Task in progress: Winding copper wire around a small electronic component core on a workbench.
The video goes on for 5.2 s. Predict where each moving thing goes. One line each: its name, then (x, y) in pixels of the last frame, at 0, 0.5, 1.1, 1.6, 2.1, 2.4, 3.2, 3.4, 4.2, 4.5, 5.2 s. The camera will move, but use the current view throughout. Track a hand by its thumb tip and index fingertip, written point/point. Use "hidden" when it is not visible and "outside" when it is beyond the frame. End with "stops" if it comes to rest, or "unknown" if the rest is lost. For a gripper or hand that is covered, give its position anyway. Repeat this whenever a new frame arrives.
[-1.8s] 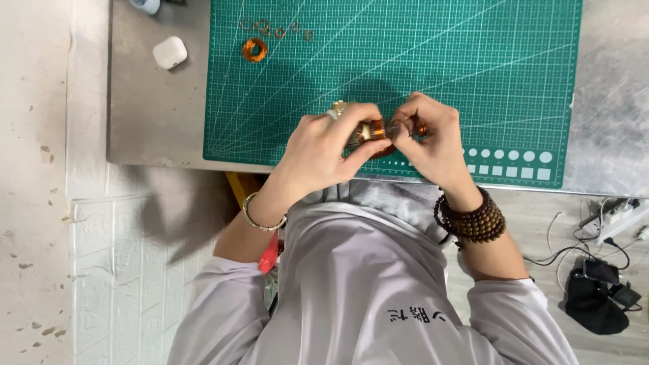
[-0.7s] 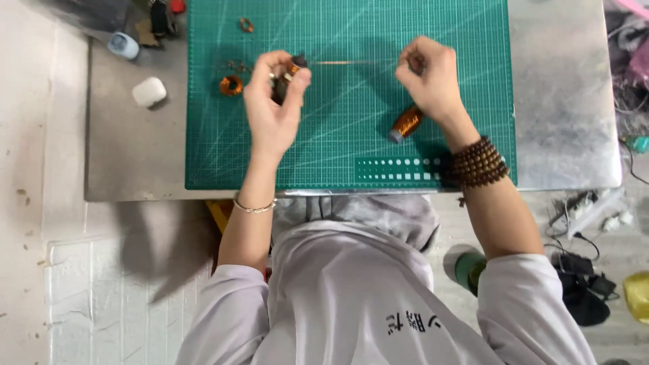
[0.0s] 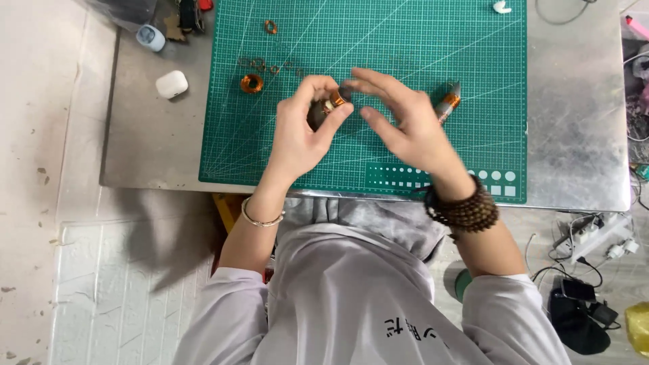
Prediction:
dark cylindrical core with copper coil: (327, 106) (336, 116) (336, 129) (345, 120) (334, 129) (341, 130) (361, 151) (363, 157) (372, 177) (375, 181) (357, 140)
left hand: (350, 106)/(340, 96) (347, 118)/(363, 106) (339, 128)/(361, 126) (352, 122)/(370, 94) (342, 133)/(361, 127) (346, 132)/(366, 121) (374, 158)/(375, 140) (372, 165)/(365, 153) (377, 180)/(367, 164) (377, 180)/(380, 163) (369, 154)/(364, 130)
right hand: (361, 111)/(356, 69) (368, 112)/(362, 111) (364, 136)/(361, 132) (380, 131)/(374, 124) (376, 141)/(369, 136) (377, 145)/(373, 141) (387, 141)/(376, 144) (385, 141)/(386, 148) (385, 151)/(385, 155) (386, 157)/(389, 161) (378, 155)/(379, 158)

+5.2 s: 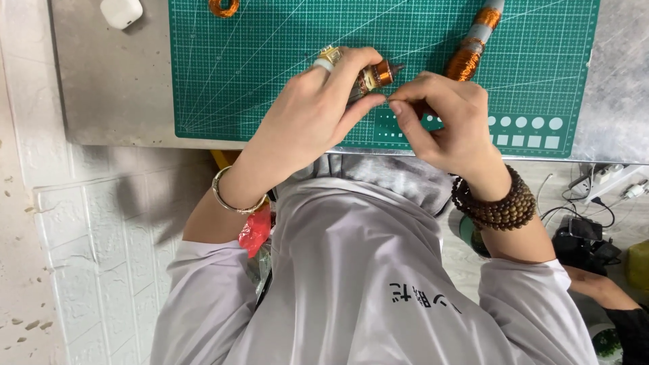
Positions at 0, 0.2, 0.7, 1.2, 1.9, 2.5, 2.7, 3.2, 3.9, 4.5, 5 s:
dark cylindrical core with copper coil: (365, 81) (368, 83) (381, 99) (388, 114) (400, 123) (402, 109) (405, 112) (404, 113) (384, 115) (377, 98) (378, 101)
left hand: (382, 100)/(376, 65) (378, 88)/(375, 67) (387, 104)/(370, 89) (390, 121)/(379, 100) (393, 125)/(403, 107) (383, 102)/(398, 94) (389, 105)/(396, 99) (390, 112)/(394, 104) (388, 117)/(395, 97) (382, 95)/(407, 65) (385, 98)/(406, 75)
right hand: (394, 101)/(396, 105) (395, 100)/(398, 103) (400, 89)/(408, 94) (400, 87)/(410, 94) (412, 97)/(403, 97) (403, 118)/(399, 104) (410, 124)/(402, 105) (400, 118)/(397, 110) (412, 106)/(399, 99) (397, 104)/(401, 97) (401, 98)/(415, 82)

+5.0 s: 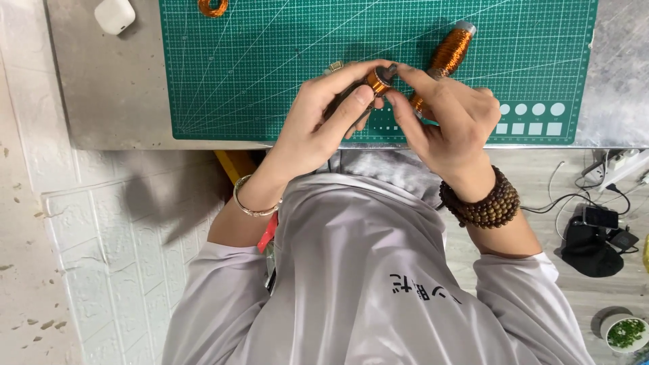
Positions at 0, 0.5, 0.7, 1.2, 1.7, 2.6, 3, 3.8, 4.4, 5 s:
dark cylindrical core with copper coil: (365, 93) (362, 96) (361, 97) (359, 99) (356, 94) (373, 88) (376, 102) (384, 123) (337, 66) (350, 71)
left hand: (370, 90)/(393, 66) (372, 96)/(392, 74) (367, 92)/(391, 70) (361, 98)/(381, 87) (367, 94)/(384, 78) (377, 95)/(372, 66) (385, 106)/(375, 80) (384, 123)/(383, 106) (362, 81)/(355, 45) (369, 88)/(364, 52)
right hand: (390, 90)/(404, 72) (396, 94)/(397, 80) (396, 93)/(399, 91) (396, 98)/(395, 99) (397, 103)/(395, 99) (393, 78)/(390, 85) (393, 77)/(397, 81) (394, 86)/(396, 94) (393, 92)/(387, 98) (382, 88)/(385, 92)

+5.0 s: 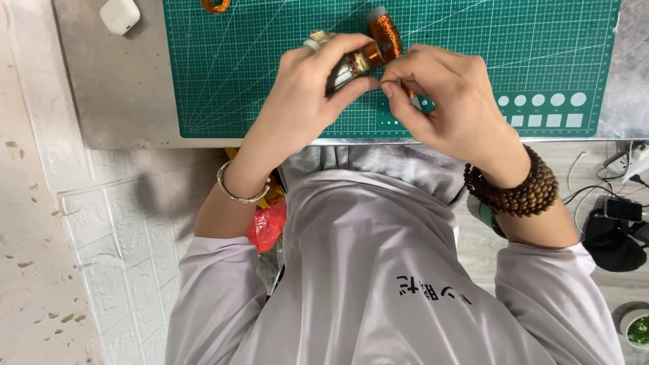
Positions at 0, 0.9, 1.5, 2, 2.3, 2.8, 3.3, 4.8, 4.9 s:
dark cylindrical core with copper coil: (354, 65) (382, 104) (378, 117) (367, 123) (366, 125) (367, 131) (374, 123) (372, 167) (376, 169)
left hand: (374, 82)/(368, 44) (395, 112)/(386, 80) (389, 124)/(382, 95) (373, 130)/(375, 108) (372, 134)/(376, 111) (374, 139)/(377, 116) (380, 132)/(388, 106) (375, 175)/(388, 134) (373, 182)/(388, 141)
right hand: (388, 82)/(390, 87) (392, 71)/(395, 76) (394, 74)/(397, 81) (386, 85)/(391, 90) (388, 88)/(390, 92) (387, 94)/(389, 98) (399, 88)/(399, 98) (393, 129)/(396, 128) (394, 128)/(398, 131)

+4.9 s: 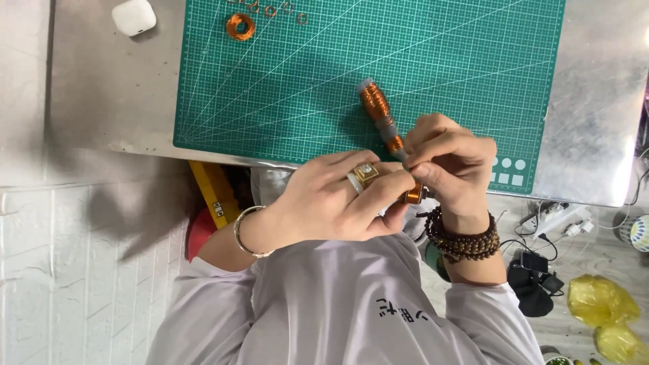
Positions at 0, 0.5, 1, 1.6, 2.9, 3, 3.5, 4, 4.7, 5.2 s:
dark cylindrical core with copper coil: (405, 194) (385, 166) (369, 126) (389, 140) (400, 174) (400, 174) (405, 179) (405, 177) (393, 162) (396, 165)
left hand: (401, 204)/(418, 172) (394, 174)/(406, 152) (383, 133)/(385, 109) (397, 146)/(397, 127) (404, 180)/(400, 156) (404, 182)/(407, 153) (404, 182)/(412, 157) (406, 181)/(407, 160) (398, 163)/(396, 147) (399, 170)/(388, 166)
right hand: (409, 164)/(410, 167) (413, 154)/(411, 160) (405, 146)/(402, 147) (412, 140)/(410, 140) (408, 140)/(415, 147) (407, 141)/(414, 148) (408, 140)/(416, 148) (403, 146)/(410, 154) (403, 150)/(403, 154) (409, 164)/(402, 159)

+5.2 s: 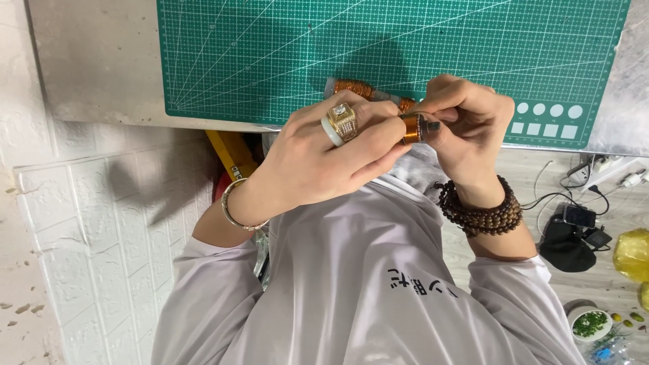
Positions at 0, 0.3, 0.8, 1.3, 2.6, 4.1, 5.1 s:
dark cylindrical core with copper coil: (404, 130) (404, 135) (395, 139) (396, 149) (359, 87) (389, 111) (370, 93)
left hand: (408, 136)/(393, 131) (404, 141)/(395, 138) (401, 145)/(386, 135) (402, 154)/(395, 147) (380, 95)/(391, 55) (404, 120)/(392, 93) (386, 107)/(389, 69)
right hand: (424, 126)/(417, 118) (420, 122)/(415, 122) (419, 126)/(420, 126) (419, 134)/(418, 131) (405, 117)/(404, 119) (405, 80)/(409, 86) (402, 71)/(411, 79)

